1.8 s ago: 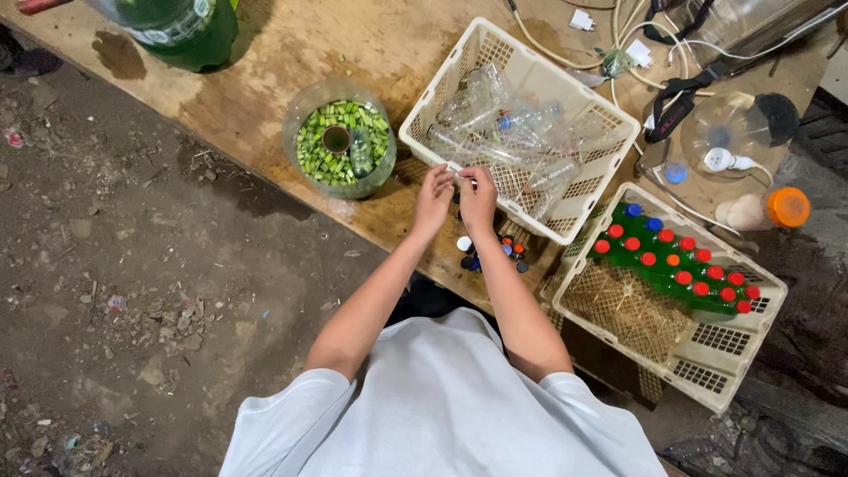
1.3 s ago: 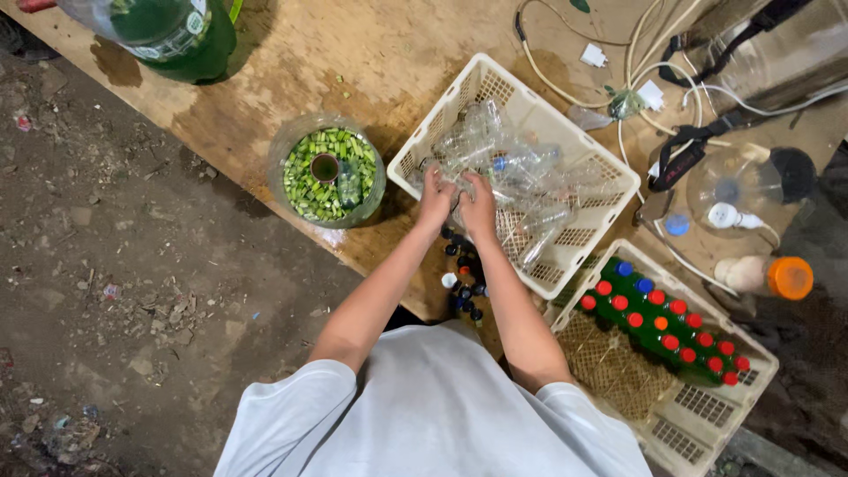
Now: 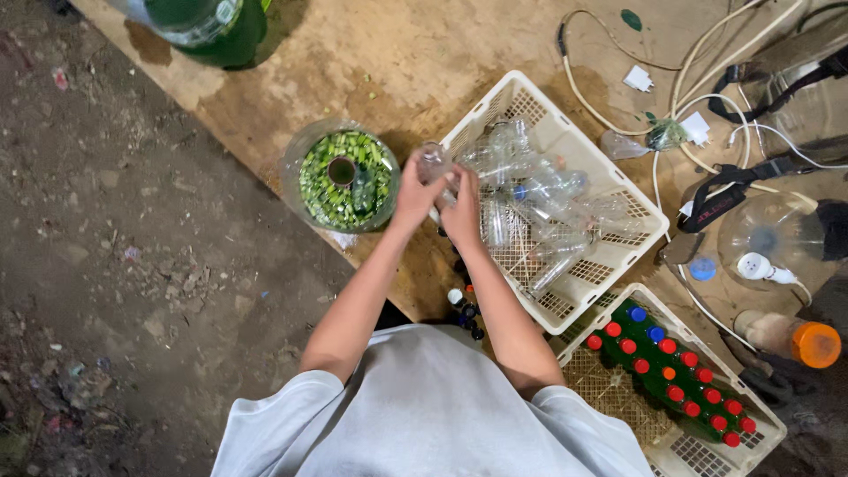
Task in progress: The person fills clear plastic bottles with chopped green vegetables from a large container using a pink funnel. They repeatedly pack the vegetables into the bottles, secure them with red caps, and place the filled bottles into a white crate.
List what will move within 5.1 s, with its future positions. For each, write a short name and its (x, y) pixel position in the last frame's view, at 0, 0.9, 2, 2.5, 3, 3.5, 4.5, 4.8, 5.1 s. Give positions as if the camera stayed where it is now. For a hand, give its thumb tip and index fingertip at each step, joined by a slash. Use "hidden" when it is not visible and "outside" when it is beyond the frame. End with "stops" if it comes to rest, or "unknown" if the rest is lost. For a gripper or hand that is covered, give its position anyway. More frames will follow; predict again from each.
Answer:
small clear plastic bottle: (435, 170) (276, 180) (279, 178) (284, 173) (301, 174) (300, 186) hidden hidden hidden
pink funnel: (341, 171) (341, 171) (333, 162) (331, 155) (295, 153) (298, 166) (303, 188) (304, 187) (309, 185)
left hand: (448, 177)/(434, 150) (291, 188)/(272, 164) (293, 189)/(277, 161) (299, 182)/(281, 157) (311, 189)/(294, 156) (308, 186)/(290, 155) (312, 199)/(291, 173) (315, 199)/(292, 173) (319, 198)/(295, 170)
right hand: (437, 196)/(452, 166) (343, 179)/(342, 171) (348, 161)/(350, 164) (348, 154)/(349, 155) (316, 152)/(316, 155) (334, 152)/(333, 161) (350, 188)/(373, 174) (357, 192)/(362, 175) (348, 195)/(357, 171)

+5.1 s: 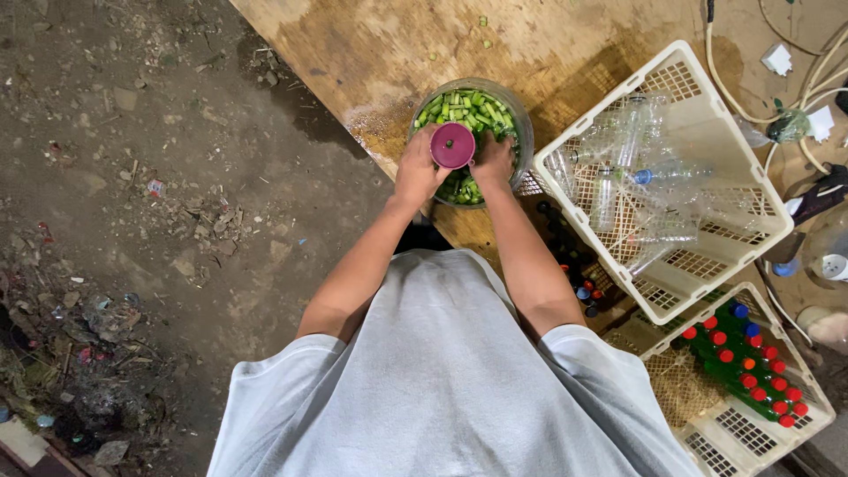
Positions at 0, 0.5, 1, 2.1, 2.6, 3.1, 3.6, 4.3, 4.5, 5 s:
clear plastic scoop cup: hidden hidden (486, 145) (493, 140) (488, 146) (479, 163) (481, 168) (487, 157) (489, 154) (493, 146)
right hand: (470, 160)/(483, 134) (473, 152)/(477, 150) (466, 154)/(470, 155) (494, 128)/(500, 122) (494, 126)/(497, 122) (485, 116)/(476, 133) (474, 148)/(487, 146) (468, 157)/(485, 145) (469, 154)/(482, 143) (501, 130)/(493, 126)

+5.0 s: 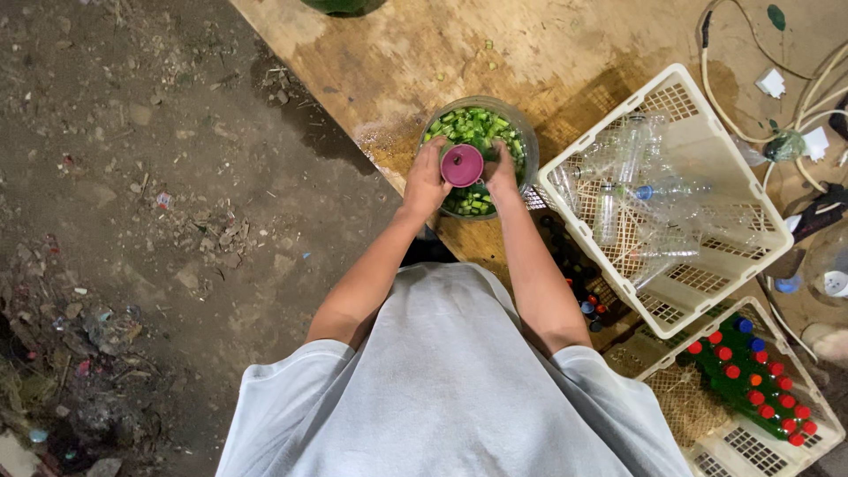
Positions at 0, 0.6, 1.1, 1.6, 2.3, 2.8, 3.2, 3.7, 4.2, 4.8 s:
pink funnel: (461, 164) (461, 162) (460, 161) (461, 162) (458, 146) (452, 149) stops
right hand: (497, 143)/(489, 140) (495, 151)/(497, 138) (491, 154)/(501, 130) (497, 144)/(489, 142) (497, 144)/(499, 141) (489, 153)/(493, 146) (485, 157)/(489, 151) (489, 161)/(493, 155) (488, 159)/(493, 158) (487, 158)/(490, 151)

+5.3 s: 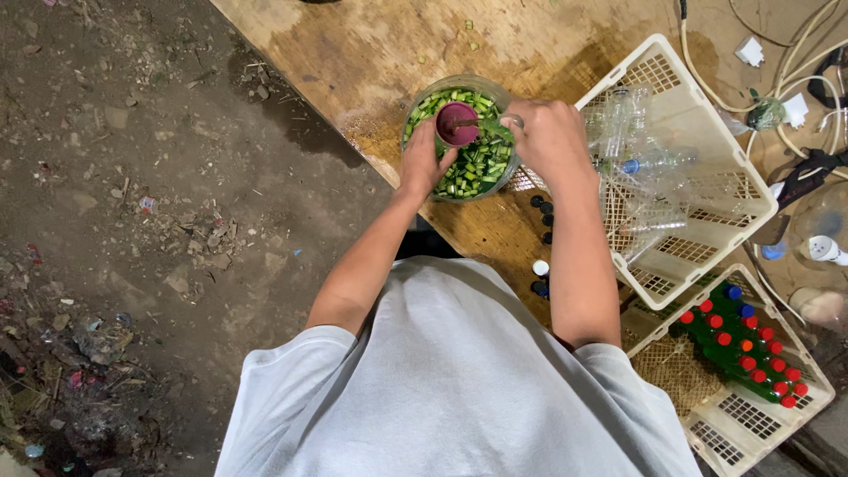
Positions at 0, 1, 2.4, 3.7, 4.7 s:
clear plastic scoop cup: (500, 127) (501, 124) (502, 115) (481, 148) hidden
right hand: (504, 123)/(505, 117) (527, 117)/(508, 122) (506, 121)/(502, 122) (467, 158)/(496, 138) (473, 161)/(483, 141)

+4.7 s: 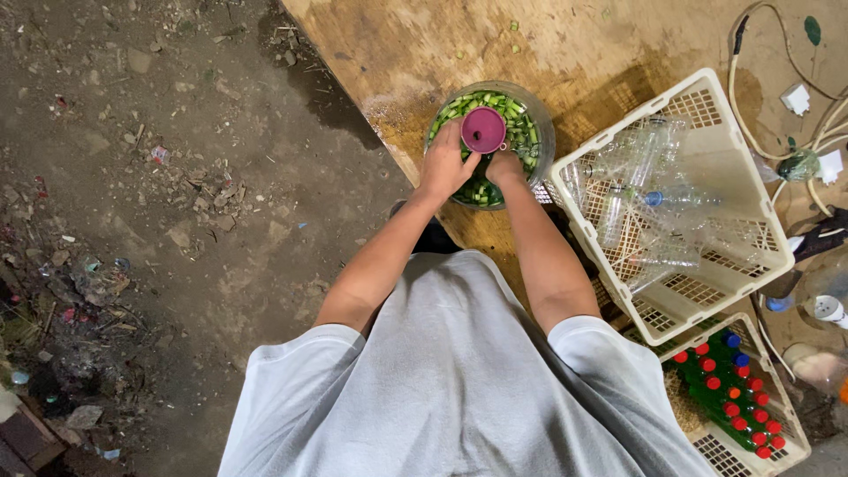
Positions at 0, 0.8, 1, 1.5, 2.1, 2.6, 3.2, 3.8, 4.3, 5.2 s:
right hand: (490, 165)/(502, 146) (505, 151)/(520, 124) (519, 151)/(538, 124) (497, 148)/(507, 131) (479, 159)/(497, 151) (499, 146)/(505, 131) (526, 137)/(529, 130) (523, 145)/(520, 139) (519, 151)/(517, 140) (525, 143)/(515, 143)

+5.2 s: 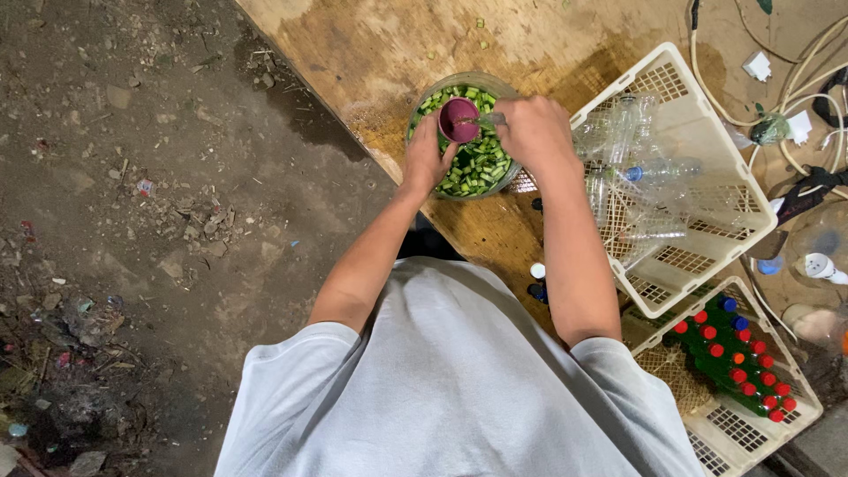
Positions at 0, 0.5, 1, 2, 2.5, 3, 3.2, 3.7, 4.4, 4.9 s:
small clear plastic bottle: (445, 143) (445, 143) (446, 140) (445, 143) (446, 141) (447, 140) (447, 142) (448, 137) (441, 124) (440, 126)
pink funnel: (458, 119) (460, 119) (462, 120) (462, 122) (463, 122) (462, 120) (462, 122) (465, 124) (479, 109) (448, 107)
clear plastic scoop cup: (496, 119) (493, 116) (491, 112) (485, 117) (483, 116) (499, 120) (483, 155) (471, 156) stops
right hand: (509, 126)/(499, 126) (512, 119)/(497, 122) (507, 122)/(490, 117) (499, 129)/(498, 126) (496, 128)/(494, 127) (489, 126)/(505, 109) (475, 138)/(499, 125) (472, 123)/(473, 121) (484, 120)/(485, 120) (475, 142)/(477, 135)

